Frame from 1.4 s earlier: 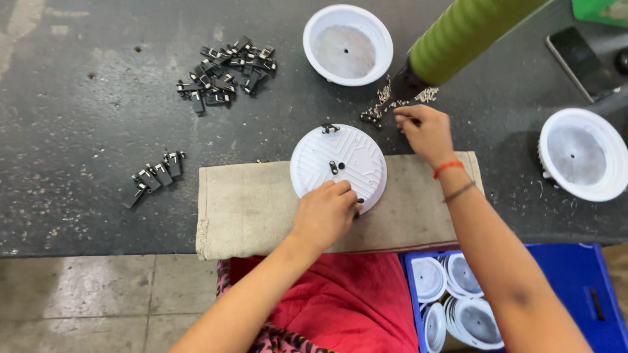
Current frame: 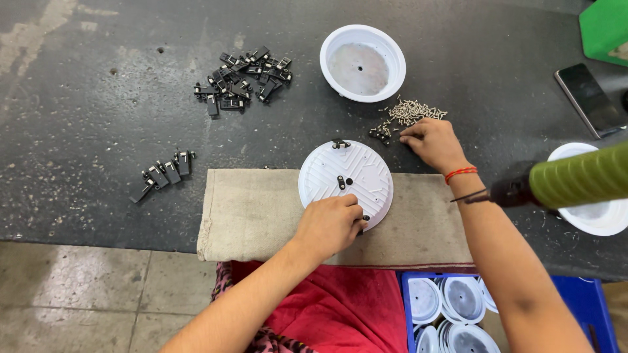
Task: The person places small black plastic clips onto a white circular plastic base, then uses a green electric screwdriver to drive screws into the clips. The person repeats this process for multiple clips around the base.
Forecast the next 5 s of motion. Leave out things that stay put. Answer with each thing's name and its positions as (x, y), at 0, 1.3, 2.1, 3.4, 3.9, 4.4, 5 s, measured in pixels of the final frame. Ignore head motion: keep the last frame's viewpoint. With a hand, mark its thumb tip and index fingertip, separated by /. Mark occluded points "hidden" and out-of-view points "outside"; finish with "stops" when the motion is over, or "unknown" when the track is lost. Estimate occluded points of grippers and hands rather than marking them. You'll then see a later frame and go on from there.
green electric screwdriver: (564, 180) (564, 180) (564, 180) (564, 180) (564, 180) (516, 211) (499, 222)
right hand: (399, 137)/(399, 127) (411, 175)/(404, 170) (395, 133)/(397, 128) (376, 222)/(381, 219) outside/(589, 161) (454, 198)/(472, 196) (441, 212)/(456, 203)

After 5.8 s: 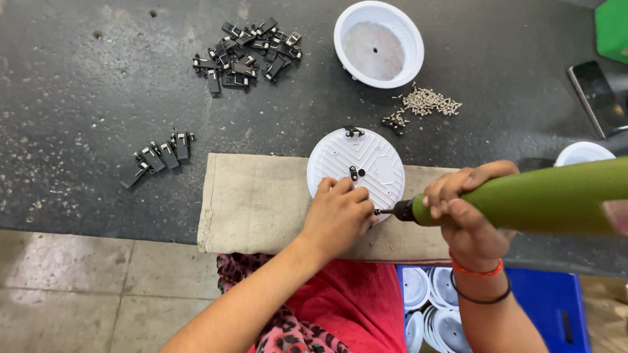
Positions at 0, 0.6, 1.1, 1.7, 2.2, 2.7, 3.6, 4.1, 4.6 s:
green electric screwdriver: (520, 200) outside outside outside outside (593, 214) (511, 207) (511, 207) (509, 203)
left hand: (375, 221)/(366, 215) (370, 223)/(364, 202) (370, 223)/(364, 202) (368, 223)/(362, 203) stops
right hand: (459, 201)/(474, 186) (526, 147)/(493, 143) (422, 112)/(424, 107) (384, 215)/(381, 210) (380, 214)/(378, 207) outside (445, 197)/(467, 187) (434, 198)/(458, 190) (415, 198)/(441, 188)

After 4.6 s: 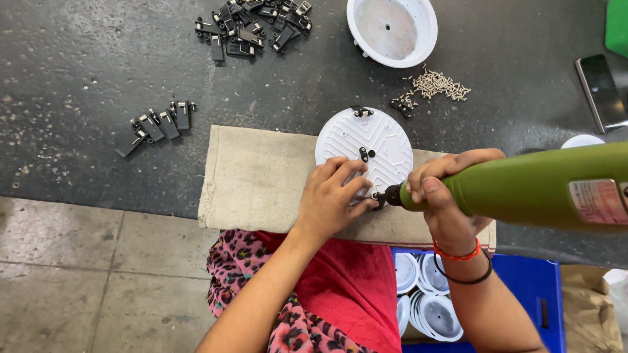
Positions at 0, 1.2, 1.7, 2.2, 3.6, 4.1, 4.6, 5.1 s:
white round plastic base with black clips: (364, 155) (371, 188) (376, 194) (375, 203) (580, 200) (615, 185) (615, 172) (615, 172)
white round plastic base: (391, 25) (391, 25) (391, 25) (391, 25) (391, 25) (391, 25) (402, 19) (385, 56)
green electric screwdriver: (520, 187) (589, 181) (542, 180) (482, 173) (492, 13) stops
left hand: (374, 205)/(365, 186) (369, 242)/(388, 225) (372, 249)/(390, 229) (371, 252)/(384, 246) (368, 227)/(363, 194) (345, 193)/(343, 170) (387, 69)/(400, 46) outside/(381, 8)
right hand: (429, 178)/(457, 169) (532, 192)/(546, 174) (502, 195)/(525, 175) (485, 199)/(513, 178) (624, 222)/outside outside (615, 223)/(620, 225) (608, 223)/(608, 228)

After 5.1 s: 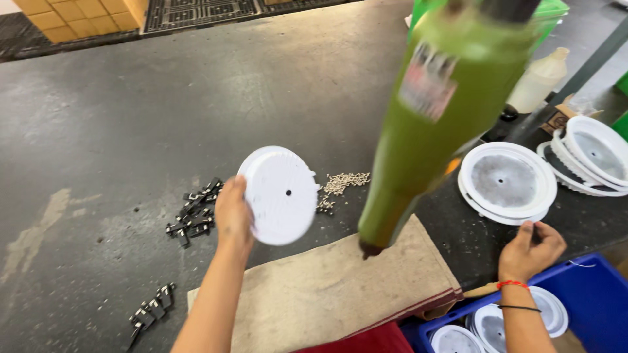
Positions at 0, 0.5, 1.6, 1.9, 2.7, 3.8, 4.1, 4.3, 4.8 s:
white round plastic base: (278, 195) (315, 301) (326, 301) (325, 301) (319, 299) (313, 302) (313, 300) (312, 295) (314, 293)
green electric screwdriver: (432, 118) (403, 140) (414, 246) (414, 245) (420, 250) (406, 235) (405, 223) (446, 220) (470, 223)
left hand: (243, 179)/(256, 176) outside/(363, 344) (366, 333)/(332, 297) (366, 332)/(335, 299) (365, 332)/(335, 297) (361, 339)/(325, 298) (361, 339)/(325, 295) (363, 330)/(325, 291) (314, 212)/(315, 206)
right hand: (529, 218)/(534, 222) (428, 184)/(394, 155) (340, 266)/(349, 251) (340, 269)/(349, 254) (340, 268)/(350, 253) (331, 265)/(340, 250) (334, 259)/(343, 242) (364, 250)/(373, 232) (388, 249)/(396, 230)

